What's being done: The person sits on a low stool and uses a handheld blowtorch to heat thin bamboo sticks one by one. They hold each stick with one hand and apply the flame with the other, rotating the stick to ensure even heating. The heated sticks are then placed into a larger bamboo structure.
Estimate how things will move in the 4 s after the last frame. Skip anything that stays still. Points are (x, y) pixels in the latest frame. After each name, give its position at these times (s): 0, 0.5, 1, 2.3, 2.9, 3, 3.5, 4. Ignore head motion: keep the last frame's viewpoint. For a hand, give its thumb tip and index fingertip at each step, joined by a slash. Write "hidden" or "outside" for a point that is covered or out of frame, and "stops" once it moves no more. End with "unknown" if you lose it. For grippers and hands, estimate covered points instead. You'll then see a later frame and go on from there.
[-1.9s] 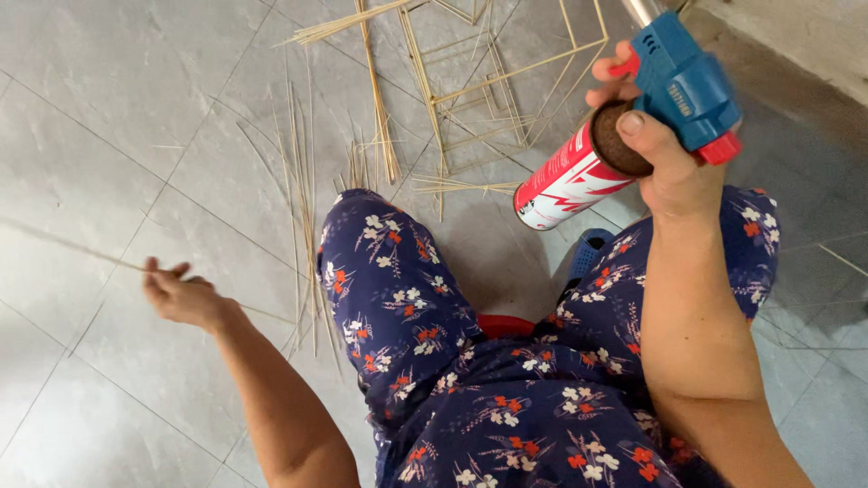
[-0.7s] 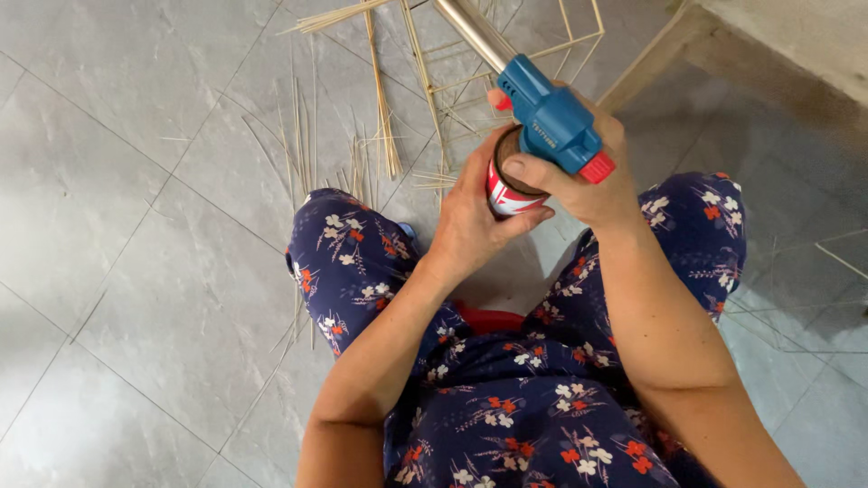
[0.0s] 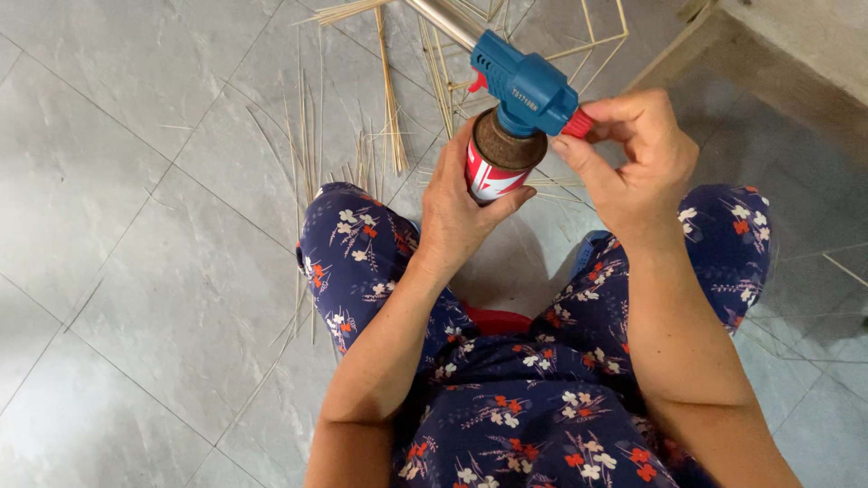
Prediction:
blue blowtorch on red gas canister: (509, 125) (511, 123) (518, 123) (698, 197) (700, 130) (695, 133) (700, 126) (691, 113)
large bamboo frame structure: (529, 38) (529, 38) (529, 38) (529, 38) (529, 38) (529, 38) (529, 38) (567, 26)
left hand: (532, 194)/(474, 117) (532, 189)/(474, 113) (538, 187)/(481, 111) (573, 179)/(575, 136) (588, 258)/(598, 216) (580, 257)/(592, 213) (438, 98)/(428, 71) (492, 42)/(465, 27)
right hand: (558, 134)/(594, 120) (569, 121)/(591, 125) (576, 123)/(601, 114) (707, 194)/(730, 175) (712, 118)/(753, 94) (712, 119)/(749, 91) (718, 124)/(758, 96) (676, 91)/(655, 68)

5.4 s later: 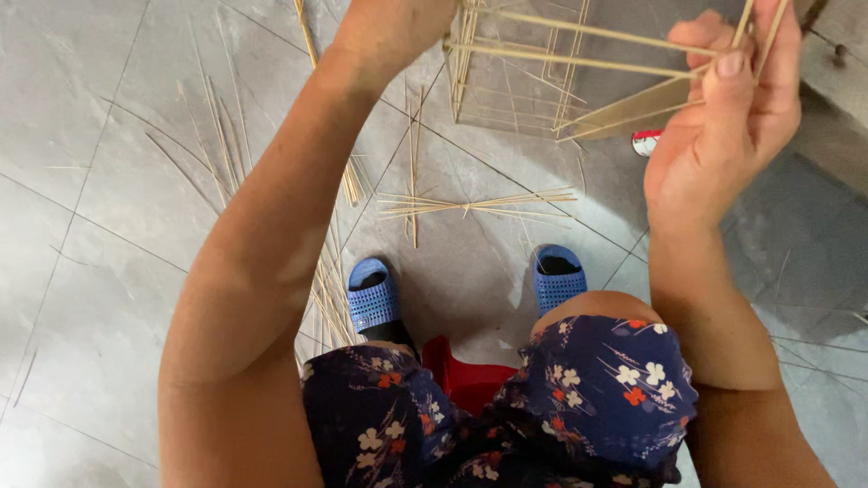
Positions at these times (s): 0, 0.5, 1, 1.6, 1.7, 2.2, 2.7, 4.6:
large bamboo frame structure: (583, 61) (588, 49) (598, 40) (569, 11) (573, 4) (585, 1) outside (509, 70)
bundle of thin bamboo sticks: (471, 206) (471, 206) (471, 206) (471, 206) (471, 206) (471, 206) (471, 206) (455, 187)
right hand: (731, 46)/outside outside/(780, 12) (595, 165)/(617, 113) (521, 42)/(551, 6) (522, 39)/(547, 4) outside outside (444, 192)/(450, 173)

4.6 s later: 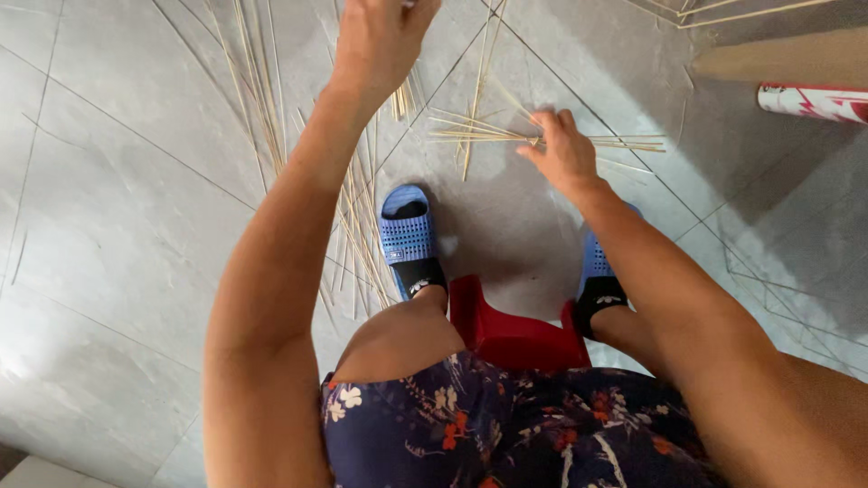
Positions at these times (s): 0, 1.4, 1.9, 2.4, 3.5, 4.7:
bundle of thin bamboo sticks: (540, 138) (527, 117) (521, 85) (515, 52) (371, 78) outside
small bunch of short bamboo sticks: (476, 95) (461, 112) (510, 95) hidden hidden hidden
thin bamboo tying strip: hidden hidden hidden hidden (506, 102) (536, 46)
right hand: (526, 142)/(537, 121) (515, 122)/(507, 120) (510, 92)/(501, 103) (510, 86)/(504, 84) (567, 160)/(557, 166) (545, 71)/(551, 71)

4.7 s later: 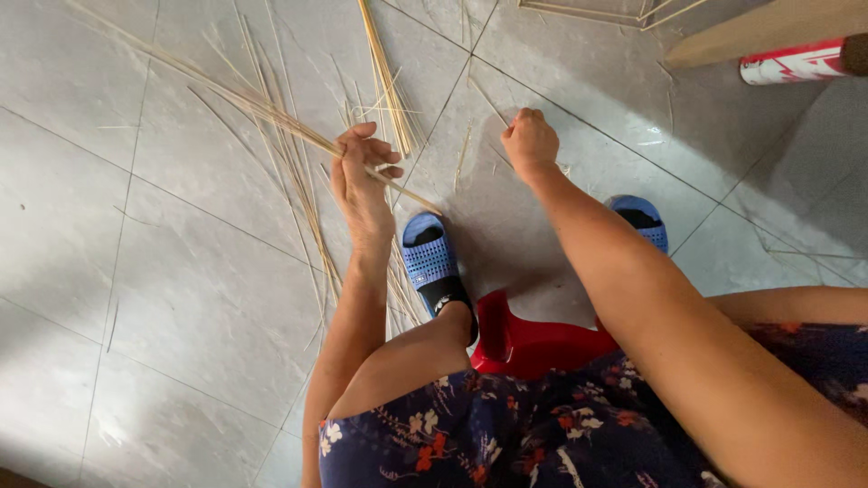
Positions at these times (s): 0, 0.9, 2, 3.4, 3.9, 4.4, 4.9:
bundle of thin bamboo sticks: (292, 125) (339, 126) outside outside outside outside outside
thin bamboo tying strip: (494, 106) (494, 116) hidden outside outside outside outside
left hand: (348, 141)/(367, 127) (372, 150)/(393, 137) outside outside outside outside outside
right hand: (513, 120)/(519, 118) (511, 134)/(518, 130) outside outside outside outside outside

